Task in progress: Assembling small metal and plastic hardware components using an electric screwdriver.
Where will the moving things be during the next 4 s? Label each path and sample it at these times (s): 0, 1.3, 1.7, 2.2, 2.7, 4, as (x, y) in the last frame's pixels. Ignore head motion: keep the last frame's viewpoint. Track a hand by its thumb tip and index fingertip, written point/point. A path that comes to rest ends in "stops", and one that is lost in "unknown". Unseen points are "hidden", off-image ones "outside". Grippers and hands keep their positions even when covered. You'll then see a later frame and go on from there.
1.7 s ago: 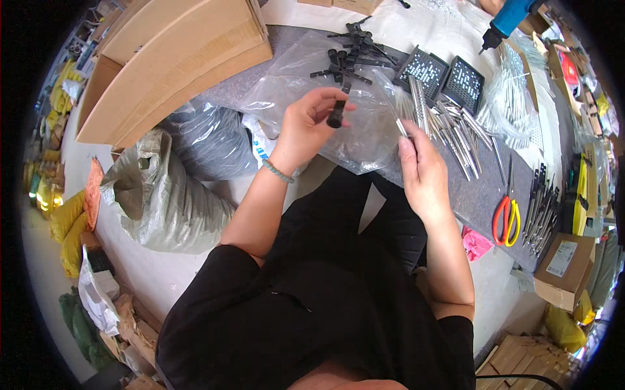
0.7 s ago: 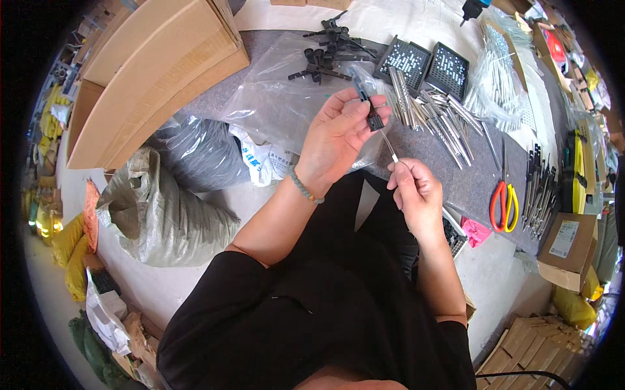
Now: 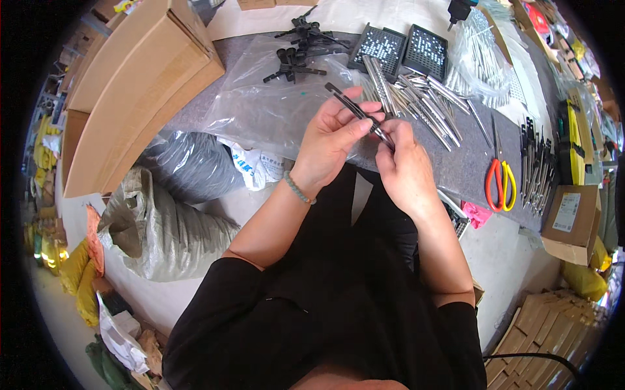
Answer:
steel tube with thin inner rod: (387, 140) (378, 127) (374, 127) (380, 132) (374, 127) hidden
left hand: (363, 123)/(362, 91) (355, 113)/(375, 116) (359, 118)/(374, 120) (354, 117)/(372, 113) (350, 118)/(371, 114) (294, 29)/(285, 37)
right hand: (380, 146)/(390, 127) (373, 135)/(372, 131) (369, 133)/(370, 129) (367, 133)/(371, 125) (369, 138)/(376, 128) (473, 130)/(477, 116)

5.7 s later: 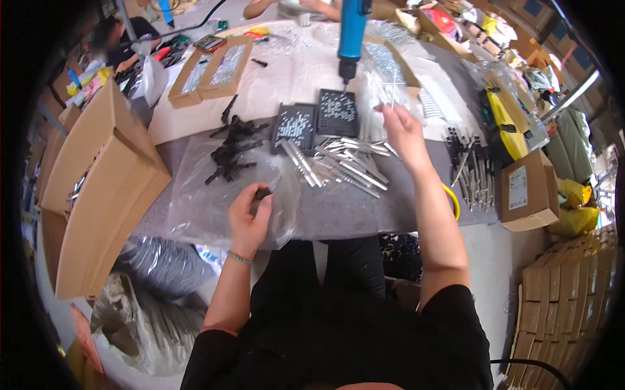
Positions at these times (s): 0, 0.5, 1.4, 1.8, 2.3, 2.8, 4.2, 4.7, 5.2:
black plastic stem with socket end: (261, 195) (291, 171) (267, 169) (271, 174) hidden hidden (255, 165) stops
thin metal rod with white sleeve: (393, 96) (326, 184) (320, 175) (319, 182) (353, 173) (342, 165) (322, 186) hidden hidden
perforated steel tube: hidden hidden hidden hidden hidden (304, 154) (303, 174) (312, 185) (313, 191)
left hand: (271, 197)/(270, 191) (308, 175)/(317, 170) (277, 168)/(295, 165) (272, 170)/(286, 165) (304, 151)/(288, 156) (305, 160)/(299, 152) (321, 186)/(319, 175) (318, 187)/(320, 181) (319, 191)/(317, 185)
right hand: (387, 110)/(378, 114) (328, 193)/(334, 192) (341, 188)/(341, 185) (341, 196)/(341, 191) (369, 182)/(370, 178) (363, 182)/(365, 177) (324, 200)/(332, 177) (336, 204)/(341, 188) (330, 207)/(337, 190)

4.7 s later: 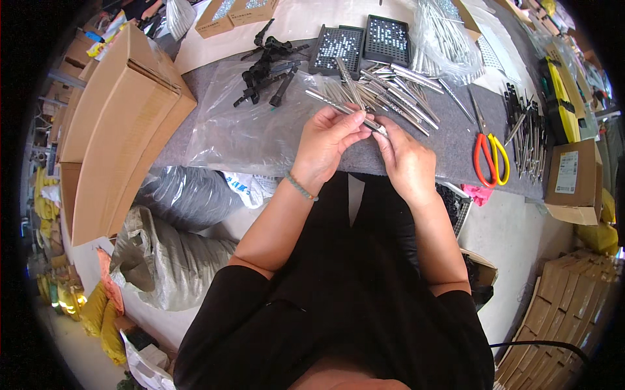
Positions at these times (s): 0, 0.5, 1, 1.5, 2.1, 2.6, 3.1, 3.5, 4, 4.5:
thin metal rod with white sleeve: hidden hidden hidden (288, 97) (284, 102) (280, 104) (279, 104) (299, 115) (296, 121) (298, 131)
perforated steel tube: (350, 112) (350, 118) (359, 122) (351, 118) (342, 121) (343, 124) (341, 123) (369, 131) stops
left hand: (355, 115)/(358, 109) (356, 119)/(354, 113) (318, 95)/(341, 89) (339, 113)/(346, 105) (333, 121)/(340, 108) (333, 127)/(341, 108) (335, 124)/(345, 113) (362, 138)/(366, 122) (363, 140)/(365, 130) (366, 143)/(368, 133)
right hand: (375, 137)/(382, 119) (368, 139)/(378, 121) (368, 138)/(372, 127) (377, 140)/(394, 100) (377, 142)/(380, 132) (376, 145)/(378, 135) (376, 142)/(374, 134) (378, 144)/(383, 134) (378, 142)/(382, 128) (393, 121)/(393, 116)

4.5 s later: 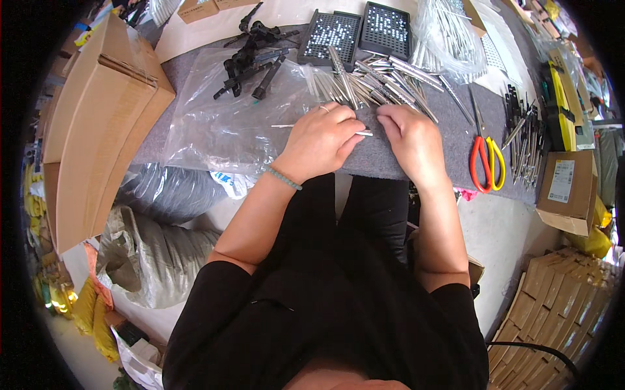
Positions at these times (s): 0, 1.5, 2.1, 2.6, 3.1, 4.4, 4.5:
right hand: (388, 118)/(389, 112) (376, 137)/(379, 126) (383, 139)/(386, 125) (423, 26)/(443, 9) unknown

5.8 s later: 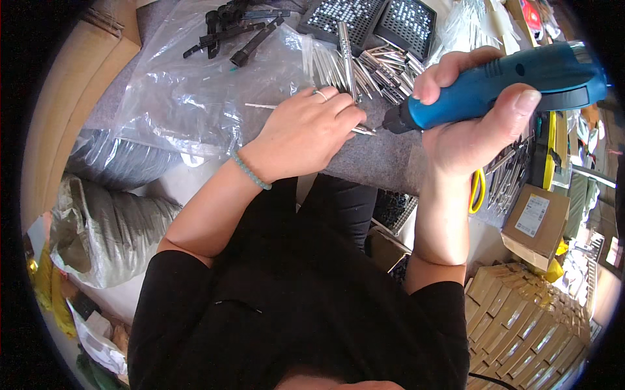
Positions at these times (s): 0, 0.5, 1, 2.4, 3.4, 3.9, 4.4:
perforated steel tube: (361, 131) (362, 133) (360, 133) (295, 116) (291, 118) (358, 130) (358, 130)
blue electric screwdriver: (503, 86) (485, 85) (480, 81) (546, 41) outside (546, 11) (572, 52)
left hand: (348, 135)/(360, 122) (349, 138)/(350, 126) (347, 138)/(350, 125) (361, 140)/(367, 134) (365, 148)/(369, 137) (388, 81)/(378, 53) (386, 93)/(378, 79)
right hand: (534, 98)/(465, 46) (494, 87)/(452, 54) (498, 99)/(430, 48) (553, 30)/(534, 21) outside unknown

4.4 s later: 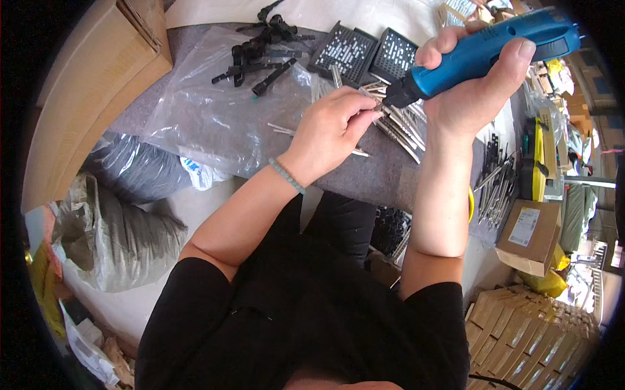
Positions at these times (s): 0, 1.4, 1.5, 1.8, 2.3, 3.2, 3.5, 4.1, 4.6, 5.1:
black plastic stem with socket end: (272, 77) (272, 77) (272, 77) (272, 77) (284, 67) (230, 79) (246, 82) (294, 103) (314, 107) (323, 106)
thin metal rod with white sleeve: (281, 129) (281, 127) (279, 128) (279, 123) (287, 122) (306, 118) (306, 136) hidden hidden hidden
perforated steel tube: (357, 152) (361, 144) (360, 145) (361, 143) (329, 139) (319, 123) (324, 145) (336, 137) (348, 146) (338, 135)
blue electric screwdriver: (485, 56) (435, 96) (433, 95) (429, 88) (462, 29) outside stops
left hand: (377, 119)/(371, 108) (349, 151)/(356, 138) (350, 150)/(354, 140) (351, 146)/(352, 140) (299, 102)/(296, 93) (220, 96)/(240, 84) (235, 98)/(255, 84) (295, 122)/(312, 109) (316, 125)/(328, 116) (321, 124)/(341, 121)
right hand: (529, 55)/(464, 26) (459, 107)/(420, 75) (457, 109)/(418, 75) (451, 112)/(406, 74) (479, 13)/(467, 9) (317, 137)/(321, 126) (320, 158)/(324, 147) (325, 144)/(341, 122) (339, 152)/(347, 137) (341, 148)/(335, 143)

